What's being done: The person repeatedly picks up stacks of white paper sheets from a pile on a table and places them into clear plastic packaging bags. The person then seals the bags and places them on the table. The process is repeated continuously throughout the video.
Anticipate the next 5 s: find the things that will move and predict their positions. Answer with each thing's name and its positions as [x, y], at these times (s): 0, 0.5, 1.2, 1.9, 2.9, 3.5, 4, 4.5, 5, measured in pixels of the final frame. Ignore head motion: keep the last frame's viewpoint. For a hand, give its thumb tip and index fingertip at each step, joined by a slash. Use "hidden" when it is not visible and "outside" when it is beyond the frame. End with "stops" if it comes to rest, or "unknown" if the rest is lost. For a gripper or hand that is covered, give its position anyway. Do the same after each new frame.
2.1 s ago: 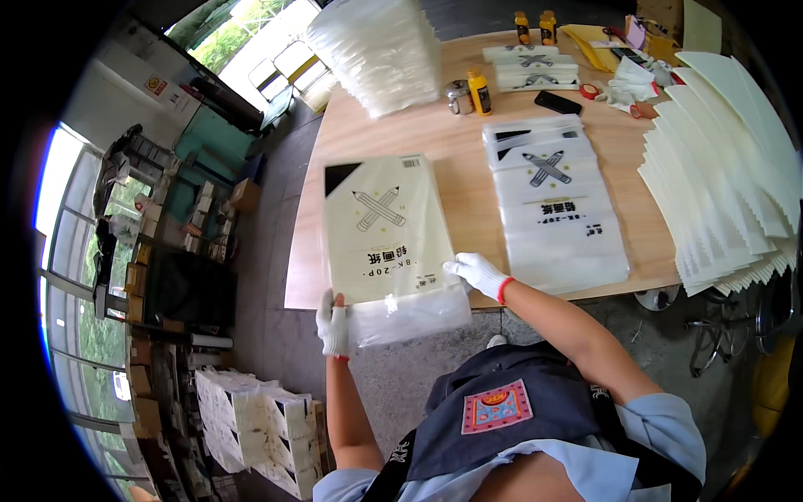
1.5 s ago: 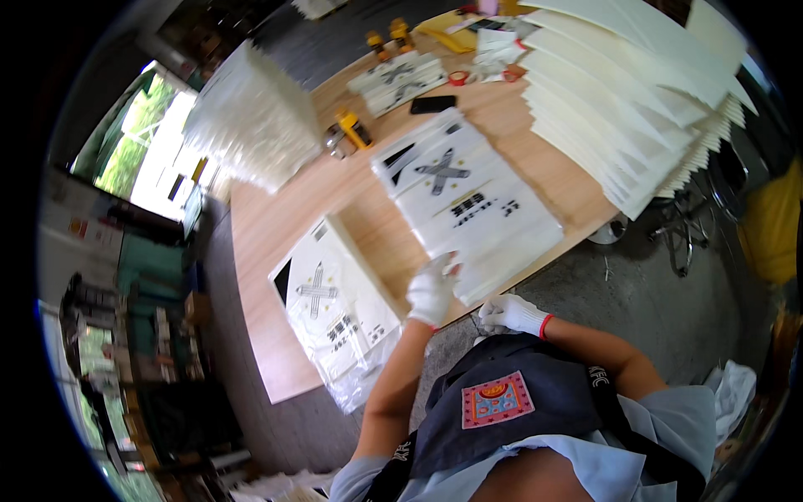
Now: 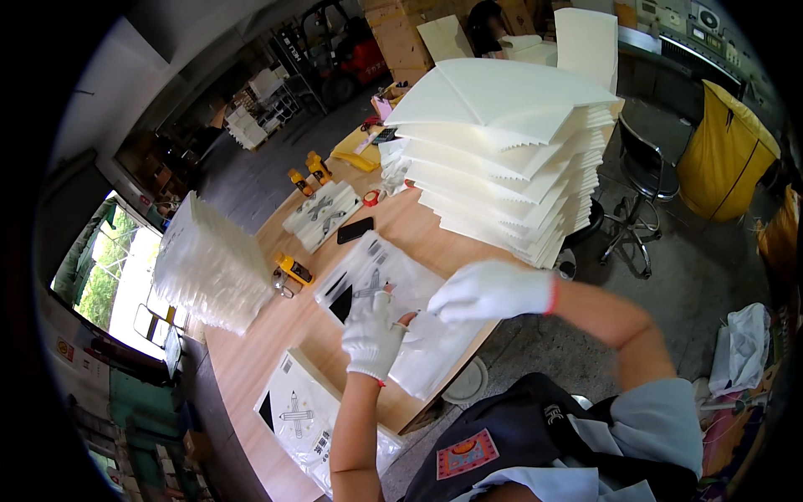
clear plastic bag with pencil print: [408, 316] [406, 324] [406, 324] [406, 324] [386, 311] [401, 330] [417, 355] [422, 344] [282, 436]
stack of white paper sheets: [502, 92] [488, 94] [519, 161] [486, 269] [433, 339] [434, 360] [422, 355] [420, 338] [277, 429]
left hand: [407, 317]/[388, 290] [428, 271]/[419, 248] [438, 194]/[453, 196] [455, 348]/[416, 319] [443, 340]/[446, 325] [399, 403]/[400, 411] [447, 439]/[443, 439] [430, 414]/[431, 414] [306, 496]/[311, 494]
right hand: [451, 320]/[438, 307] [513, 112]/[503, 97] [587, 186]/[572, 137] [514, 320]/[509, 305] [452, 347]/[451, 335] [488, 340]/[498, 338] [511, 397]/[511, 392] [508, 341]/[506, 347] [362, 421]/[369, 425]

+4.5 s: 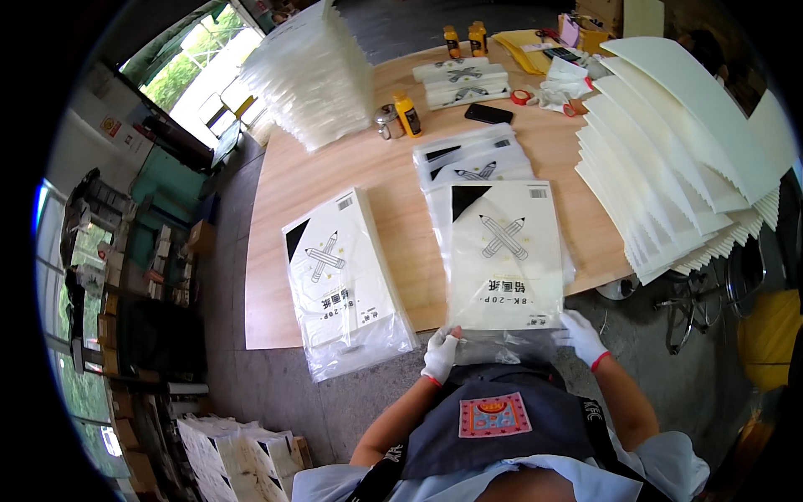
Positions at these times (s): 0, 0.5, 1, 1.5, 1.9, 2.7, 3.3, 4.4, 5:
clear plastic bag with pencil print: [504, 264] [315, 279] [347, 284] stops
stack of white paper sheets: [504, 256] [312, 266] [344, 272] stops
clear plastic bag with pencil print: [477, 168] [477, 168] [477, 168] [498, 219] [504, 227] [529, 230] [554, 262] [554, 262] [531, 223]
stack of white paper sheets: [700, 107] [700, 107] [700, 107] [700, 107] [700, 107] [700, 107] [698, 95] [584, 252] [523, 283]
left hand: [455, 329]/[453, 328] [286, 341]/[293, 341] [395, 300]/[388, 286] [502, 260]/[498, 259] [486, 196]/[488, 194] [512, 214]/[511, 171] [681, 178]/[676, 176] [524, 276]/[523, 237] [511, 334]/[526, 335]
right hand: [565, 315]/[558, 318] [391, 297]/[395, 305] [433, 358]/[430, 352] [491, 318]/[486, 316] [519, 250]/[522, 259] [584, 267]/[580, 245] [759, 179]/[757, 164] [611, 328]/[617, 328] [562, 293]/[555, 294]

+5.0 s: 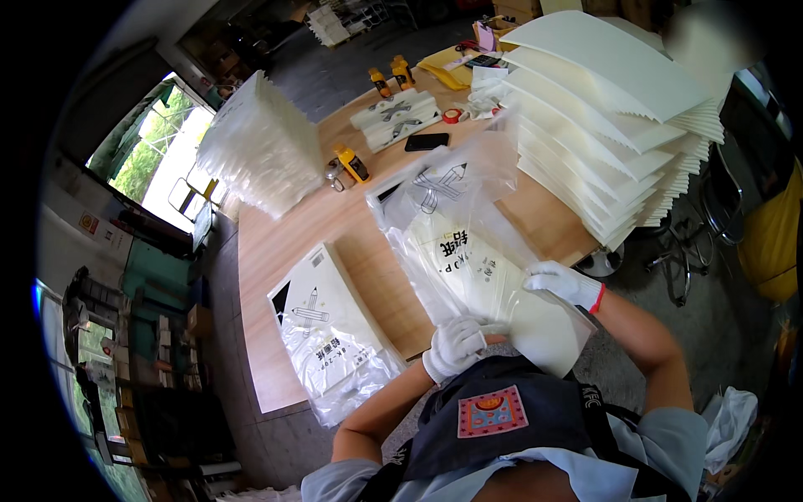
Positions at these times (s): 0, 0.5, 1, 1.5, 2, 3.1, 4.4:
clear plastic bag with pencil print: [462, 232] [440, 222] [438, 244] [448, 254] [454, 254] [440, 242] [438, 237]
stack of white paper sheets: [496, 289] [479, 254] [472, 284] [471, 298] [474, 293] [461, 286] [458, 281]
left hand: [485, 337]/[498, 334] [500, 291]/[515, 270] [489, 305]/[489, 297] [419, 350]/[415, 357] [432, 333]/[422, 319] [423, 316]/[408, 303] [418, 302]/[415, 290]
right hand: [526, 285]/[522, 288] [510, 270]/[513, 272] [507, 269]/[510, 252] [537, 314]/[548, 317] [516, 287]/[529, 275] [493, 282]/[490, 257] [463, 297]/[458, 288]

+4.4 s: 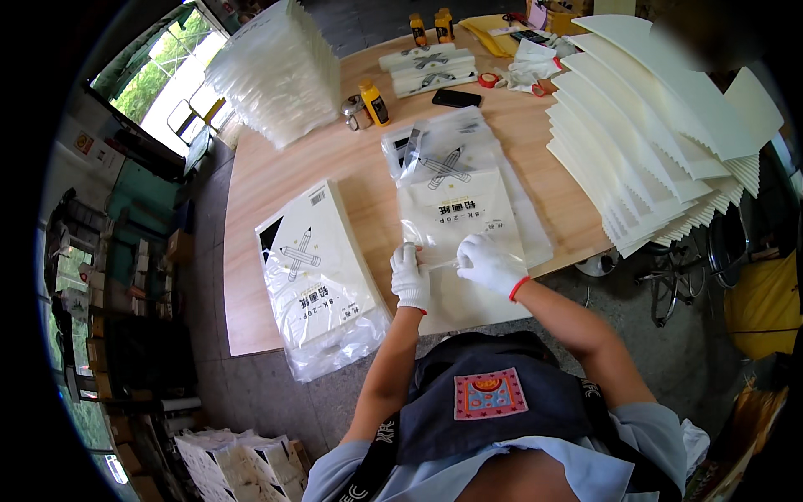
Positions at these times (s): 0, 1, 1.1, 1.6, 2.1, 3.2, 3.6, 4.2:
clear plastic bag with pencil print: [457, 198] [451, 221] [457, 228] [474, 265] [484, 252] [313, 273] stops
stack of white paper sheets: [464, 248] [464, 264] [468, 264] [474, 263] [483, 250] [310, 261] stops
clear plastic bag with pencil print: [433, 132] [433, 132] [433, 132] [433, 132] [433, 132] [433, 132] [433, 132] [483, 197]
left hand: [417, 262]/[417, 249] [409, 291]/[403, 286] [415, 302]/[410, 296] [435, 374]/[440, 361] [453, 352]/[468, 337] [285, 349]/[277, 346] [348, 282]/[340, 265] [485, 273]/[485, 247]
right hand: [468, 266]/[464, 257] [521, 275]/[531, 278] [529, 282]/[538, 286] [545, 357]/[550, 358] [533, 340]/[525, 329] [359, 300]/[365, 304] [426, 338]/[424, 337] [486, 317]/[482, 315]

